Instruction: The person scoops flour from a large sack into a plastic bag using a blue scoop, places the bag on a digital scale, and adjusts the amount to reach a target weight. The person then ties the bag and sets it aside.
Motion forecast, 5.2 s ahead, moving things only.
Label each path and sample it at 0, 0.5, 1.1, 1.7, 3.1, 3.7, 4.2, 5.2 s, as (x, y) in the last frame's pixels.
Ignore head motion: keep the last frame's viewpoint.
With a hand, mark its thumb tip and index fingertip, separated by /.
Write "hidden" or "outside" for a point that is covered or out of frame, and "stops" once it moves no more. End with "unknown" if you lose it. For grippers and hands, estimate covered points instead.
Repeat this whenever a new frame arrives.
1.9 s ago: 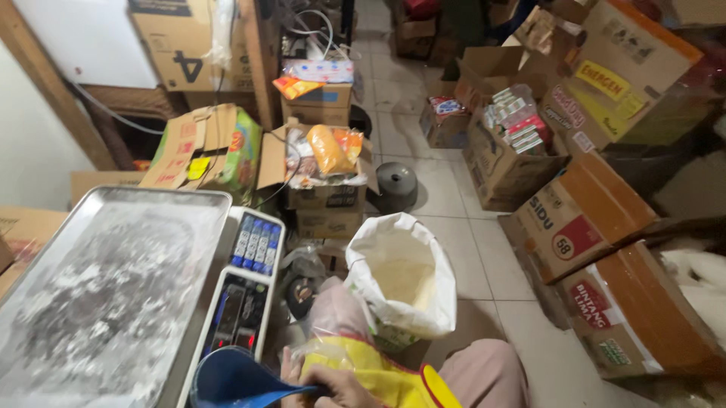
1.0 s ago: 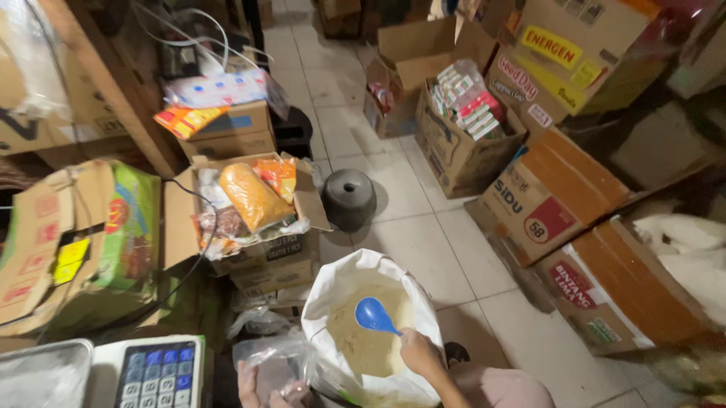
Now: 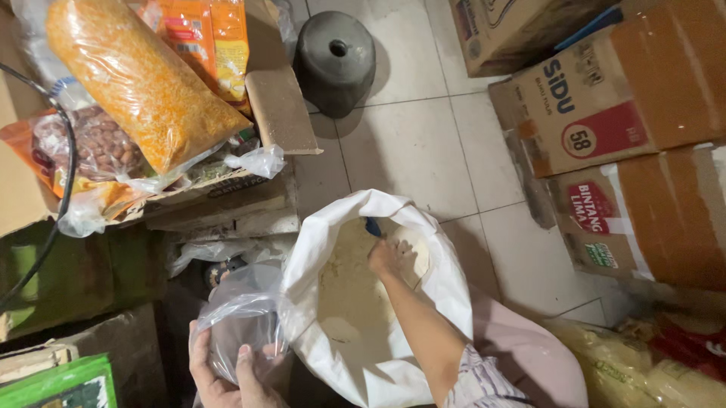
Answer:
blue plastic scoop: (373, 227) (369, 254) (363, 288) (370, 299) (465, 293) (521, 398) (412, 301) (412, 235)
clear plastic bag: (245, 321) (249, 323) (263, 299) (263, 308) (418, 310) (382, 323) (346, 396) (217, 397)
left hand: (249, 353)/(208, 330) (250, 353)/(207, 331) (269, 333)/(234, 307) (259, 339)/(232, 315) (408, 311)/(418, 241) (357, 323)/(360, 248) outside/(294, 318) outside/(158, 362)
right hand: (379, 253)/(383, 243) (353, 245)/(356, 237) (371, 289)/(374, 288) (386, 282)/(386, 278) (495, 315)/(491, 310) outside/(596, 395) (449, 295)/(453, 296) (392, 248)/(398, 247)

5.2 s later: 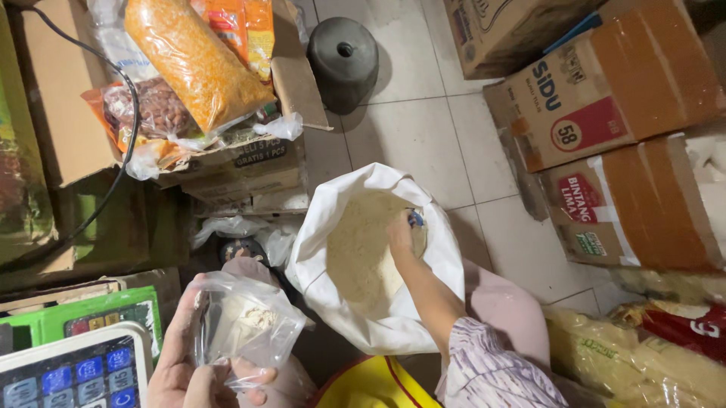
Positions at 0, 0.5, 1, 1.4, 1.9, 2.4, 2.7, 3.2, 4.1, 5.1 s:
blue plastic scoop: (415, 219) (388, 240) (355, 279) (356, 270) (377, 234) (431, 217) (421, 248) (425, 296) (394, 262) (362, 233)
clear plastic bag: (247, 323) (251, 326) (261, 350) (281, 373) (320, 317) (347, 293) (372, 295) (379, 278) (315, 314) (251, 347)
left hand: (219, 367)/(199, 289) (221, 369)/(204, 291) (235, 398)/(210, 306) outside/(232, 322) (284, 332)/(287, 247) (328, 280)/(340, 205) (357, 273)/(363, 194) (358, 265)/(371, 196) (272, 350)/(264, 260) (220, 392)/(192, 328)
right hand: (397, 231)/(402, 231) (377, 259)/(382, 260) (368, 277)/(361, 273) (373, 264)/(370, 256) (420, 227)/(418, 215) (514, 207)/(507, 185) (486, 236)/(481, 214) (473, 316)/(467, 290) (422, 252)/(429, 249) (375, 230)/(379, 235)

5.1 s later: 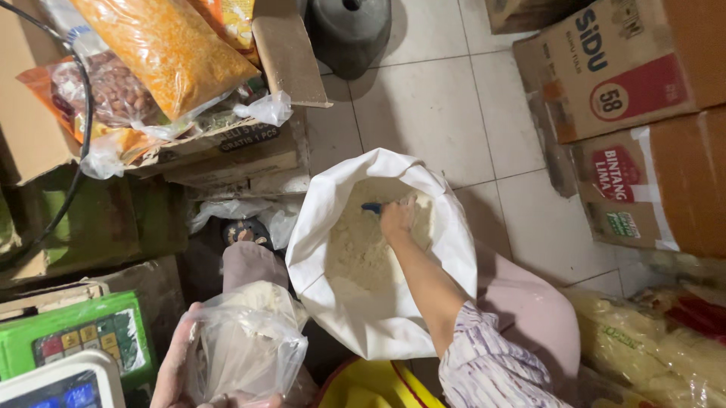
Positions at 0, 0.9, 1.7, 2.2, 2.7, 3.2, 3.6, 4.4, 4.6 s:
blue plastic scoop: (372, 209) (355, 256) (406, 219) (450, 262) (471, 348) (503, 340) (429, 250) (368, 217) (368, 202)
clear plastic bag: (250, 340) (257, 367) (312, 338) (406, 354) (419, 337) (384, 334) (305, 341) (243, 334) (247, 328)
left hand: (219, 386)/(188, 322) outside/(190, 345) (272, 364)/(261, 271) (395, 332)/(443, 251) (413, 327)/(452, 243) (352, 344)/(367, 246) (265, 372)/(251, 276) (197, 356)/(177, 290) (199, 343)/(178, 290)
right hand: (386, 205)/(390, 211) (366, 252)/(365, 247) (468, 199)/(468, 184) (544, 241)/(545, 204) (479, 377)/(523, 346) (632, 354)/(622, 320) (478, 239)/(479, 220) (384, 218)/(383, 218) (381, 206)/(382, 209)

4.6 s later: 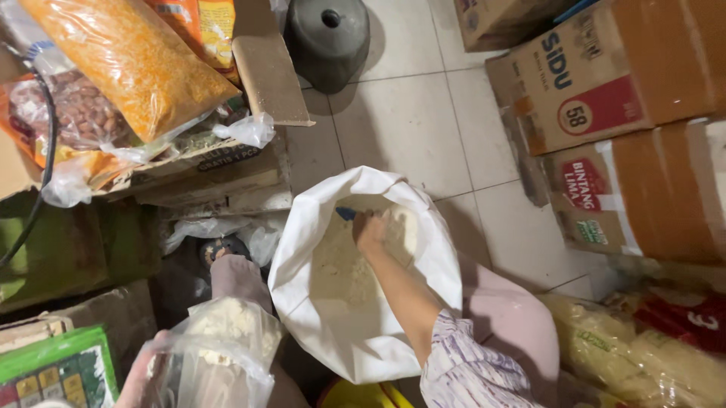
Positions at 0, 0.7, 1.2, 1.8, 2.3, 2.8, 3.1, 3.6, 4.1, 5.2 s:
blue plastic scoop: (346, 214) (340, 232) (350, 266) (353, 271) (371, 253) (473, 218) (466, 274) (442, 295) (487, 352) (370, 270)
clear plastic bag: (221, 354) (222, 352) (227, 357) outside outside (373, 355) (413, 378) (404, 310) (403, 319) (220, 388)
left hand: (168, 373)/(144, 316) (177, 375)/(157, 331) (186, 376)/(162, 333) outside/(202, 384) outside/(271, 400) (355, 358)/(363, 267) (406, 364)/(438, 277) (400, 314)/(406, 231) (390, 313)/(396, 229) outside/(149, 336)
right hand: (359, 218)/(360, 221) (346, 232)/(344, 226) (360, 267)/(354, 265) (365, 259)/(360, 254) (412, 236)/(405, 223) (579, 193)/(558, 167) (581, 247)/(557, 215) (473, 303)/(478, 304) (553, 360)/(555, 347) (403, 267)/(403, 266)

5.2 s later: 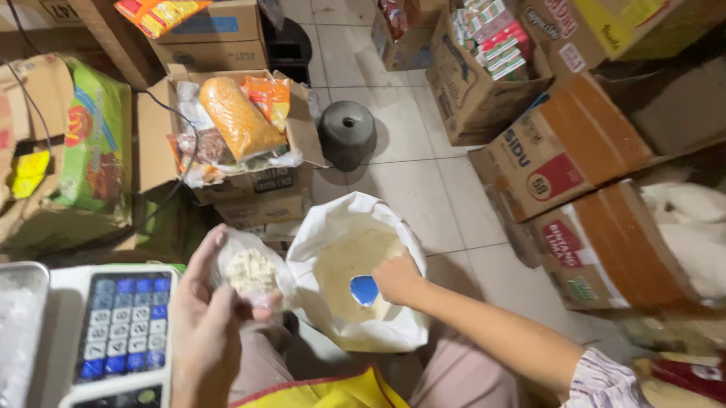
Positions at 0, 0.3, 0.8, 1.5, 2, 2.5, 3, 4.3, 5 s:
blue plastic scoop: (364, 289) (354, 288) (360, 271) (356, 321) (351, 325) (369, 273) (389, 221) (389, 234) (372, 231)
clear plastic bag: (253, 272) (247, 304) (218, 371) (238, 381) (252, 395) (305, 350) (332, 283) (370, 265) (306, 249)
left hand: (235, 291)/(225, 235) (216, 330)/(206, 269) (167, 369)/(161, 332) (188, 384)/(185, 358) (208, 401)/(210, 374) (284, 370)/(283, 303) (322, 286)/(316, 234) (371, 254)/(369, 209) (282, 249)/(284, 185)
right hand: (391, 286)/(391, 287) (370, 284)/(371, 284) (370, 275)/(372, 277) (363, 318)/(361, 315) (365, 307)/(360, 309) (397, 255)/(396, 248) (430, 208)/(430, 206) (405, 269)/(423, 248) (409, 217)/(409, 213)

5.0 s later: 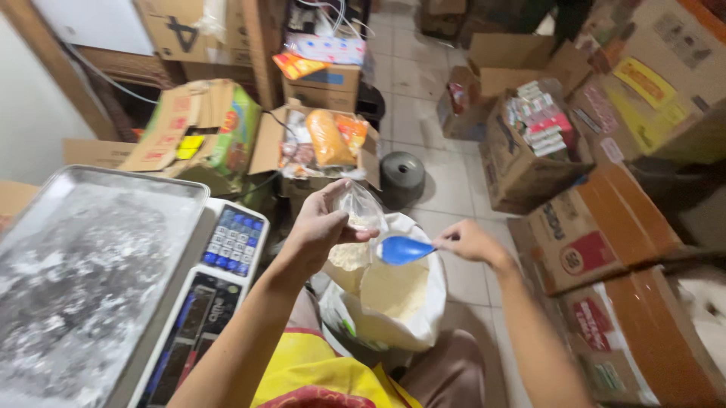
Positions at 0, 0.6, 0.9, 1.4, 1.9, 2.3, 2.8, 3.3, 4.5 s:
blue plastic scoop: (404, 249) (317, 215) (318, 217) (333, 225) (363, 250) (401, 284) (379, 294) (381, 303) hidden
clear plastic bag: (354, 232) (142, 157) (90, 194) (80, 198) (99, 218) (99, 218) hidden hidden hidden
left hand: (341, 221)/(352, 183) (92, 91)/(112, 64) (9, 183)/outside (1, 175)/outside (287, 257)/(278, 217) (382, 288)/(386, 284) (349, 261)/(347, 260) (344, 261)/(341, 256) (354, 251)/(350, 246)
right hand: (437, 244)/(438, 242) (354, 209)/(356, 212) (353, 212)/(354, 214) (365, 220)/(367, 224) (396, 251)/(397, 252) (428, 292)/(432, 289) (395, 310)/(396, 302) (393, 311)/(393, 312) (379, 290)/(383, 285)

